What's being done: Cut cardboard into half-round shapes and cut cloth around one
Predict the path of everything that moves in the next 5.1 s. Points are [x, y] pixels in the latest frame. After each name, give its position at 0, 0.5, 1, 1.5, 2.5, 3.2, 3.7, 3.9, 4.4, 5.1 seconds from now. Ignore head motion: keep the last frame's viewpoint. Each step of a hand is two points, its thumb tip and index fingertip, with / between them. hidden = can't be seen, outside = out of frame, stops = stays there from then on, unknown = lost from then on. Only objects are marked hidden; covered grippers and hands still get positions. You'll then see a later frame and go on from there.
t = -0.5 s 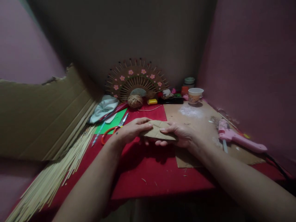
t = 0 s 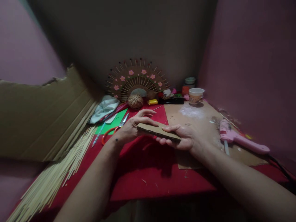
brown half-round cardboard piece with black print: [158, 131] hidden hidden hidden hidden hidden hidden hidden hidden [165, 116]
white half-round cardboard piece with red print: hidden [152, 118] [155, 118] [157, 120] [161, 118] [162, 116] [162, 114] [162, 111] [162, 110] [136, 105]
left hand: [154, 133]/[159, 125] [148, 118]/[151, 114] [151, 121]/[153, 116] [153, 118]/[153, 123] [160, 126]/[158, 123] [160, 129]/[156, 122] [159, 125]/[157, 121] [155, 120]/[153, 117] [146, 113]/[145, 113] [130, 107]/[129, 108]
right hand: [163, 130]/[155, 132] [163, 131]/[158, 116] [161, 124]/[156, 116] [161, 123]/[156, 125] [161, 122]/[158, 125] [162, 124]/[160, 118] [164, 121]/[162, 116] [165, 119]/[162, 113] [164, 121]/[163, 113] [167, 119]/[165, 116]

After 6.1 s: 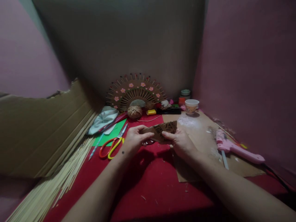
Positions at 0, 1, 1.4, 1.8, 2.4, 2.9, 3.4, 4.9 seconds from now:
brown half-round cardboard piece with black print: [160, 133] [158, 140] [163, 135] [165, 127] stops
scissors with red and yellow handles: [116, 142] [116, 142] [118, 139] [118, 139] [132, 138] [138, 145] stops
left hand: [156, 134]/[153, 133] [152, 132]/[155, 132] [125, 135]/[125, 134] [118, 144]/[115, 137] [135, 145]/[138, 138] [139, 149]/[144, 135] stops
right hand: [162, 132]/[161, 128] [161, 133]/[157, 130] [164, 132]/[166, 129] [166, 127]/[166, 124] [172, 122]/[174, 121] [172, 122]/[174, 120] [170, 124]/[173, 122] [170, 124]/[171, 122]

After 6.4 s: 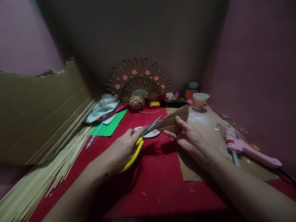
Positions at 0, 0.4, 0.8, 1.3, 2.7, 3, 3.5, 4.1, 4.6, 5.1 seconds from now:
brown half-round cardboard piece with black print: [174, 120] [173, 120] [172, 121] [172, 122] [172, 123] [172, 123] [171, 124] [170, 126] [171, 126] [171, 128]
scissors with red and yellow handles: [140, 138] [140, 139] [141, 141] [141, 142] [142, 142] [141, 142] [142, 142] [143, 143] [144, 144] [146, 145]
left hand: [141, 143]/[146, 129] [140, 144]/[147, 128] [138, 143]/[147, 128] [139, 143]/[146, 130] [140, 146]/[145, 137] [138, 147]/[142, 139] [136, 147]/[138, 146] unknown
right hand: [177, 118]/[178, 116] [175, 118]/[176, 117] [175, 119]/[176, 117] [175, 119]/[175, 117] [174, 120]/[175, 119] [173, 121]/[174, 118] [173, 121]/[174, 119] [172, 123]/[174, 120] [178, 117]/[177, 118] [177, 118]/[175, 121]

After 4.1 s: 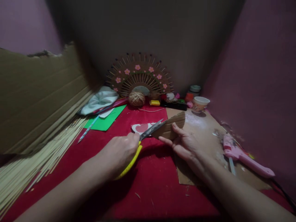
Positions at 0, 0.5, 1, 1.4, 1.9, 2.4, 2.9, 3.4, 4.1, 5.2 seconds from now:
brown half-round cardboard piece with black print: [170, 126] [171, 127] [171, 129] [171, 130] [170, 131] [169, 132] [168, 133] [165, 136] [165, 135] [163, 138]
scissors with red and yellow handles: [140, 142] [141, 143] [144, 144] [143, 144] [145, 145] [147, 143] [147, 144] [145, 145] hidden [147, 145]
right hand: [172, 124]/[175, 122] [179, 118]/[178, 119] [179, 119]/[176, 122] [178, 119]/[176, 122] [177, 120]/[174, 123] [175, 121]/[170, 122] stops

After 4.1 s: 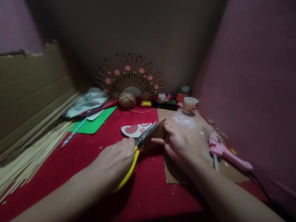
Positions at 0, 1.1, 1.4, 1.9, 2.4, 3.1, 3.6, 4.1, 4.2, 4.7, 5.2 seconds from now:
brown half-round cardboard piece with black print: [153, 136] [151, 139] [151, 139] [150, 140] [149, 142] [148, 143] [145, 141] [148, 140] [148, 140] [148, 141] [149, 137]
scissors with red and yellow handles: hidden [136, 146] [137, 146] [136, 147] hidden hidden hidden [135, 147] [136, 147] [135, 147] [116, 127]
right hand: [164, 123]/[161, 123] [162, 124]/[161, 124] [161, 124]/[159, 124] [161, 125]/[159, 125] [159, 127]/[157, 128] [156, 128]/[153, 127] [159, 126]/[159, 128] [159, 125]/[156, 126] [159, 125]/[156, 127] [159, 126]/[156, 127] [162, 123]/[162, 124]

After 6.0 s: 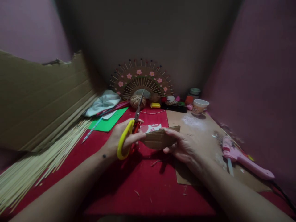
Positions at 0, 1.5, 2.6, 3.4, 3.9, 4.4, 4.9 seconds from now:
brown half-round cardboard piece with black print: [160, 138] [154, 143] [184, 115] [184, 117] stops
scissors with red and yellow handles: [133, 125] [130, 127] [145, 136] [148, 141] [148, 141] [145, 138] [148, 141]
left hand: [147, 133]/[143, 124] [147, 127]/[142, 126] [147, 144]/[152, 132] [149, 145]/[154, 131] [148, 144]/[152, 136] [146, 144]/[148, 133] [148, 144]/[150, 134]
right hand: [165, 131]/[160, 129] [158, 147]/[146, 137] [176, 123]/[178, 118] [174, 125]/[176, 119] [173, 125]/[175, 118] [174, 125]/[175, 121] [172, 126]/[173, 119]

